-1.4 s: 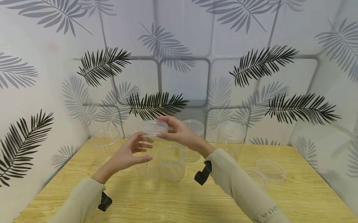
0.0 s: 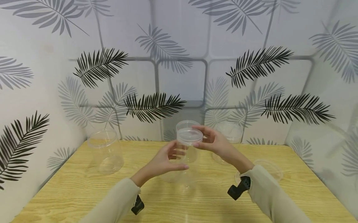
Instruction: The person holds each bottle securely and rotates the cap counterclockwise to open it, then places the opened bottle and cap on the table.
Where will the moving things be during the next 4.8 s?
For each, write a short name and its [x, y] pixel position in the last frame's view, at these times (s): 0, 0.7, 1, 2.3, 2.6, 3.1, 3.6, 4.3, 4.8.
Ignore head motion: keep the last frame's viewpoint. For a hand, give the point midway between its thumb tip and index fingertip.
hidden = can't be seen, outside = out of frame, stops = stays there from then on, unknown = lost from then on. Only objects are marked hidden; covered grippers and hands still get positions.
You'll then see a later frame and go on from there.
tall narrow clear plastic jar: [187, 164] [194, 160] stops
small clear plastic lid: [190, 136] [198, 133] stops
left hand: [187, 149] [194, 148] [196, 148] stops
right hand: [192, 134] [198, 132] [200, 133] [203, 130] stops

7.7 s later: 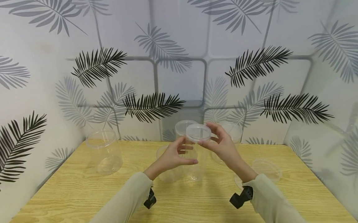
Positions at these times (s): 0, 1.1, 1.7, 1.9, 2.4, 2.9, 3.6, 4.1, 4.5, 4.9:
small clear plastic lid: [199, 132] [199, 132] [198, 132] [198, 132] [198, 132] [198, 132] [197, 132] [198, 133] [199, 131] [206, 127]
right hand: [202, 131] [203, 130] [201, 132] [201, 132] [201, 129] [203, 130] [201, 132] [202, 130] [202, 128] [207, 124]

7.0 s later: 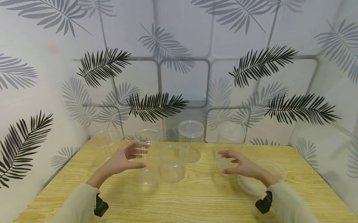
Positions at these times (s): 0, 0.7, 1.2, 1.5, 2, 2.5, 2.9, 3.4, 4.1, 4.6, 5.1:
tall narrow clear plastic jar: [148, 160] [142, 151] [142, 145] [143, 143] stops
small clear plastic lid: [222, 164] [224, 174] [223, 176] stops
left hand: [150, 151] [145, 145] [146, 139] [146, 137] [146, 135] [144, 129] [142, 123] [154, 121] [177, 132] [181, 133] [185, 134]
right hand: [217, 157] [217, 168] [216, 170] [217, 170] [217, 169] [214, 153] [212, 140] [208, 127] [202, 126] [200, 128] [198, 127]

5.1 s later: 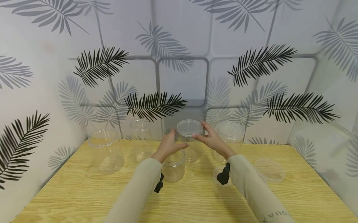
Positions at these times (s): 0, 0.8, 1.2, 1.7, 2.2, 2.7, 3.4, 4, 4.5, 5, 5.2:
wide clear plastic jar: [190, 144] [190, 144] [191, 141] [195, 139] [201, 144] [205, 152] [208, 158] [209, 159] stops
wide clear plastic lid: [190, 128] [190, 127] [191, 124] [196, 120] [204, 123] [208, 130] [212, 136] [213, 137] stops
left hand: [184, 134] [185, 134] [186, 131] [190, 129] [198, 133] [201, 138] [205, 144] stops
right hand: [197, 126] [196, 126] [198, 124] [202, 120] [210, 123] [214, 128] [216, 133] [216, 135] stops

